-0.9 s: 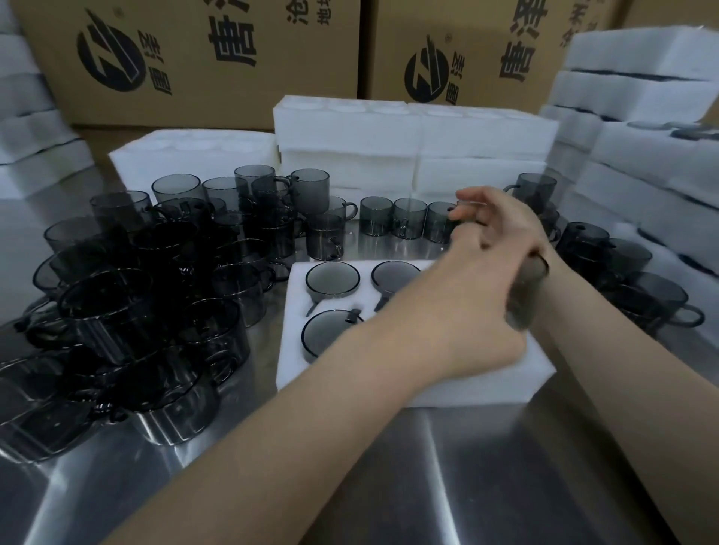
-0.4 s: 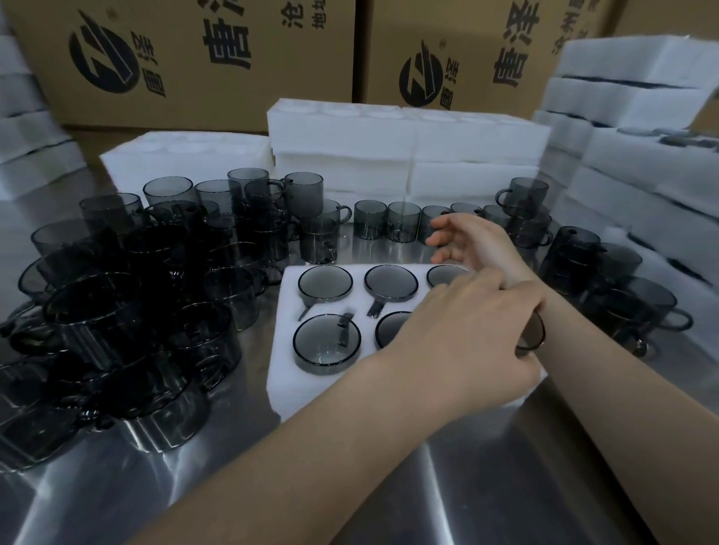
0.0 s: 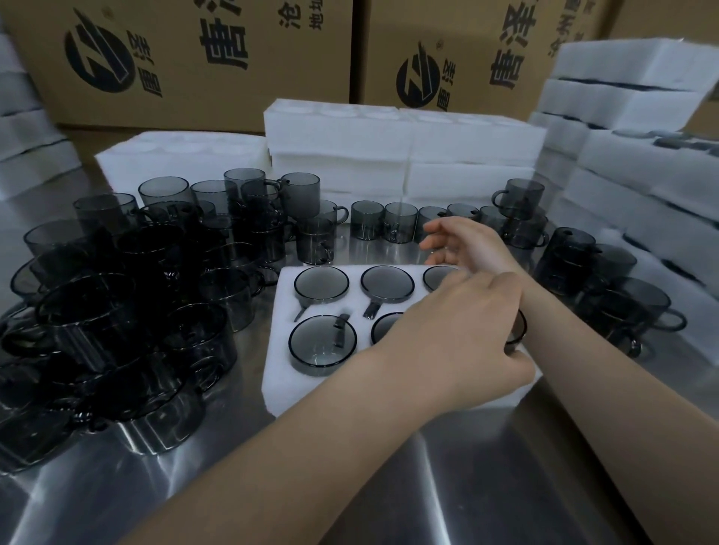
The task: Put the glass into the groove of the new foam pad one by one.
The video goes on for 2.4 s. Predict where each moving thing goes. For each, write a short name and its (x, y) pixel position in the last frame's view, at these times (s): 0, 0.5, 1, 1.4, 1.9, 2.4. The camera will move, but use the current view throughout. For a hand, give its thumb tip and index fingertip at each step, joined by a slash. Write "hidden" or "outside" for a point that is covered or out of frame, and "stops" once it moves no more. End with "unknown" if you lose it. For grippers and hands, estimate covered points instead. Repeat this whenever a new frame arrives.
smoky gray glass mug: (511, 328) (513, 326) (503, 331) (493, 324) (495, 327) (484, 339)
left hand: (516, 343)/(510, 311) (528, 327)/(499, 300) (525, 340)/(496, 319) (517, 361)/(477, 316) (530, 362)/(496, 294) (505, 353)/(490, 315)
right hand: (438, 224)/(424, 228) (436, 228)/(420, 231) (434, 233)/(418, 237) (468, 221)/(459, 235) (480, 296)/(468, 299) (462, 348)/(439, 276)

